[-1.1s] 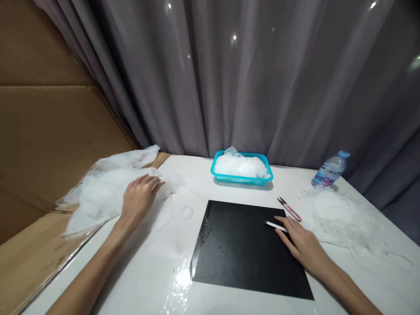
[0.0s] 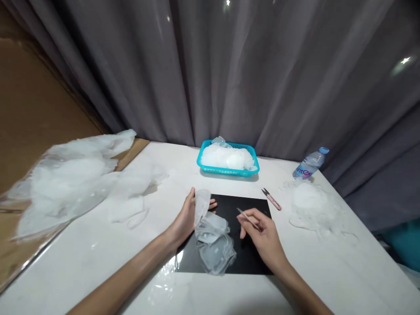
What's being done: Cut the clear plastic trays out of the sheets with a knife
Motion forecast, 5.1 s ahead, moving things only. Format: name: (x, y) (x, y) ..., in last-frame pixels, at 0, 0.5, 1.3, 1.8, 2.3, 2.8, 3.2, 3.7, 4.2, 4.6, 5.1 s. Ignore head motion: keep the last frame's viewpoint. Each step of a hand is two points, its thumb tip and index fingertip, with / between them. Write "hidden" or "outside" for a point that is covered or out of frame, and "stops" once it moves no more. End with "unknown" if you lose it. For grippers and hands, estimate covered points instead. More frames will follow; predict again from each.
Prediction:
white craft knife: (248, 218) (216, 231) (235, 228) (190, 292) (235, 240) (230, 274) (250, 235) (260, 251) (257, 257) (270, 243) (289, 261)
clear plastic sheet of trays: (213, 234) (215, 238) (226, 228) (219, 221) (221, 223) (222, 224) (223, 225) (223, 226) (222, 231) (223, 227) (222, 225)
left hand: (200, 186)/(212, 196) (209, 198)/(217, 195) (214, 205)/(217, 197) (214, 208)/(212, 193) (210, 216)/(202, 194) (212, 235)/(215, 222) (234, 226)/(232, 226) (233, 256)/(224, 241) (225, 258)/(207, 267) (243, 277)/(249, 255) (236, 270)/(254, 253)
right hand: (240, 216)/(241, 224) (218, 238)/(216, 226) (232, 239)/(233, 223) (202, 278)/(196, 256) (231, 257)/(238, 233) (240, 268)/(234, 265) (252, 239)/(252, 240) (258, 255)/(255, 250) (254, 262)/(252, 253) (265, 239)/(261, 247) (270, 252)/(259, 261)

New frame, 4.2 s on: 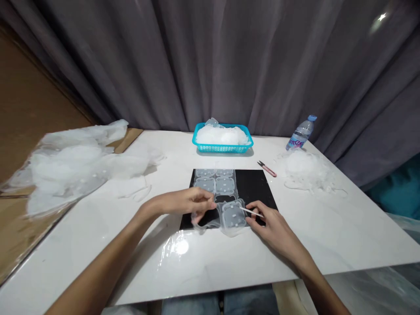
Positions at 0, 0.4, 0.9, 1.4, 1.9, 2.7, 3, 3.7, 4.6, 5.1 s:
white craft knife: (252, 212) (262, 197) (278, 206) (275, 218) (270, 219) (264, 222) (262, 223) (272, 222) (266, 225) (272, 225)
left hand: (220, 207)/(205, 219) (239, 224)/(244, 210) (234, 224)/(249, 208) (223, 225)/(241, 218) (222, 231)/(241, 220) (222, 232)/(241, 224) stops
right hand: (249, 216)/(247, 211) (257, 194)/(255, 203) (262, 201)/(253, 212) (251, 215)/(248, 214) (249, 220)/(245, 218) (244, 225)/(238, 224) (242, 225)/(237, 225) (251, 221)/(244, 222) (247, 224)/(239, 225) (252, 223)/(245, 223)

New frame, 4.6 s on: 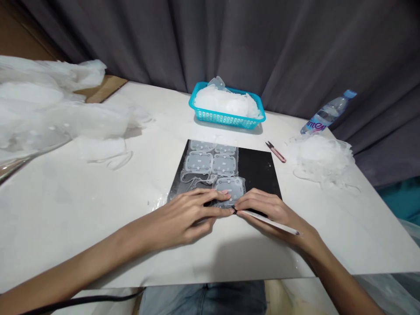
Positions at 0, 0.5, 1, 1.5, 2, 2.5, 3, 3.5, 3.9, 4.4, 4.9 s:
white craft knife: (268, 221) (275, 222) (260, 231) (249, 225) (255, 225) (305, 164) (290, 176) (243, 189) (243, 194) (234, 197) (253, 187)
clear plastic tray: hidden hidden hidden (214, 185) (215, 184) (259, 152) (220, 165) (213, 170) (214, 174) (212, 183) (213, 186)
left hand: (211, 219)/(233, 213) (211, 219)/(233, 213) (211, 217)/(232, 213) (224, 187)/(223, 200) (224, 189)/(220, 204) (214, 196)/(190, 207) (234, 176)/(228, 180) (229, 169)/(215, 170) (228, 175)/(216, 171) (229, 186)/(219, 177) (226, 187)/(224, 182)
right hand: (243, 216)/(233, 216) (249, 215)/(241, 214) (236, 212)/(229, 201) (227, 199)/(221, 198) (230, 197)/(223, 195) (280, 148)/(274, 155) (258, 154)/(243, 140) (227, 180)/(226, 161) (229, 178)/(228, 181) (235, 175)/(232, 176) (241, 177)/(238, 174)

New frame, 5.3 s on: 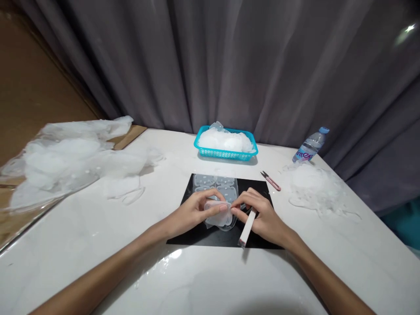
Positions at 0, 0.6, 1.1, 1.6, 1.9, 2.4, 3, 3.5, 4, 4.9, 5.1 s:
white craft knife: (247, 227) (253, 224) (265, 195) (242, 151) (248, 215) (267, 227) (264, 211) (262, 214) (262, 215) (262, 219) (269, 216)
clear plastic tray: (218, 213) (233, 203) (239, 185) (232, 143) hidden hidden hidden hidden hidden hidden hidden
left hand: (228, 206)/(225, 209) (222, 206)/(228, 206) (222, 202)/(226, 193) (222, 212)/(229, 204) (225, 214)/(229, 212) (228, 218)/(236, 209) (230, 223)/(236, 201) (233, 222)/(239, 200) (230, 211)/(238, 200) stops
right hand: (233, 210)/(231, 212) (241, 203)/(235, 202) (249, 179)/(247, 184) (241, 137)/(242, 146) (234, 204)/(237, 199) (243, 213)/(247, 220) (237, 209)/(238, 210) (239, 216)/(239, 215) (238, 217)/(238, 216) (241, 216)/(240, 219) (248, 214)/(247, 217)

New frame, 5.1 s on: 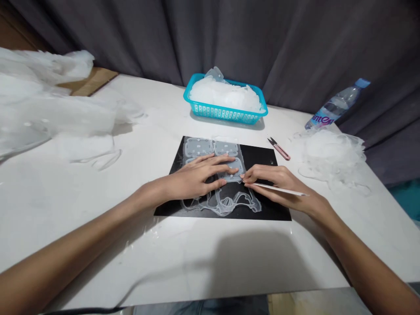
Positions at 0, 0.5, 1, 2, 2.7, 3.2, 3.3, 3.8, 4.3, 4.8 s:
white craft knife: (276, 189) (267, 194) (263, 194) (264, 197) (265, 195) (270, 199) (272, 200) (266, 190) (248, 184) (259, 180)
clear plastic tray: hidden hidden hidden hidden hidden hidden hidden (230, 168) (228, 163) (221, 141)
left hand: (229, 181)/(236, 172) (229, 181)/(236, 170) (230, 181)/(235, 171) (227, 182)/(235, 170) (227, 182)/(235, 170) (227, 182)/(236, 170) (227, 182)/(237, 170) (231, 181)/(225, 162) (228, 168)/(222, 161) (233, 174)/(233, 156)
right hand: (250, 186)/(248, 189) (241, 190)/(237, 192) (239, 188)/(236, 192) (239, 189)/(237, 192) (240, 189)/(236, 191) (245, 187)/(240, 191) (248, 185)/(243, 190) (256, 166)/(252, 174) (237, 170)/(242, 164) (233, 170)/(232, 171)

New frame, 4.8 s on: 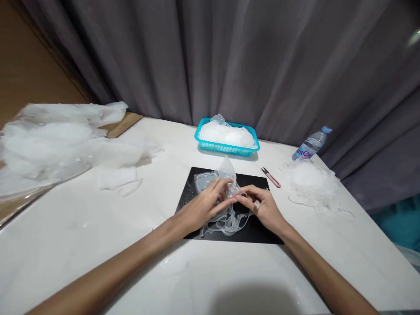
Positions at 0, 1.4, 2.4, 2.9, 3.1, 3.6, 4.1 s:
white craft knife: (257, 205) (248, 213) (252, 212) (257, 203) (258, 202) (254, 212) (255, 192)
clear plastic sheet of trays: (220, 194) (223, 200) (225, 200) (235, 207) (237, 208) (234, 211) (245, 207)
clear plastic tray: (227, 173) (233, 182) (235, 183) (232, 189) (233, 198) (236, 207) (240, 206)
left hand: (236, 200)/(236, 184) (230, 188)/(228, 194) (237, 200)/(236, 204) (231, 191)/(227, 194) (232, 199)/(231, 191) (242, 194)/(238, 202) (236, 200)/(233, 206)
right hand: (236, 196)/(235, 197) (235, 207)/(241, 203) (247, 198)/(250, 204) (256, 201)/(248, 178) (248, 198)/(243, 176) (246, 196)/(236, 190) (257, 177)/(256, 180)

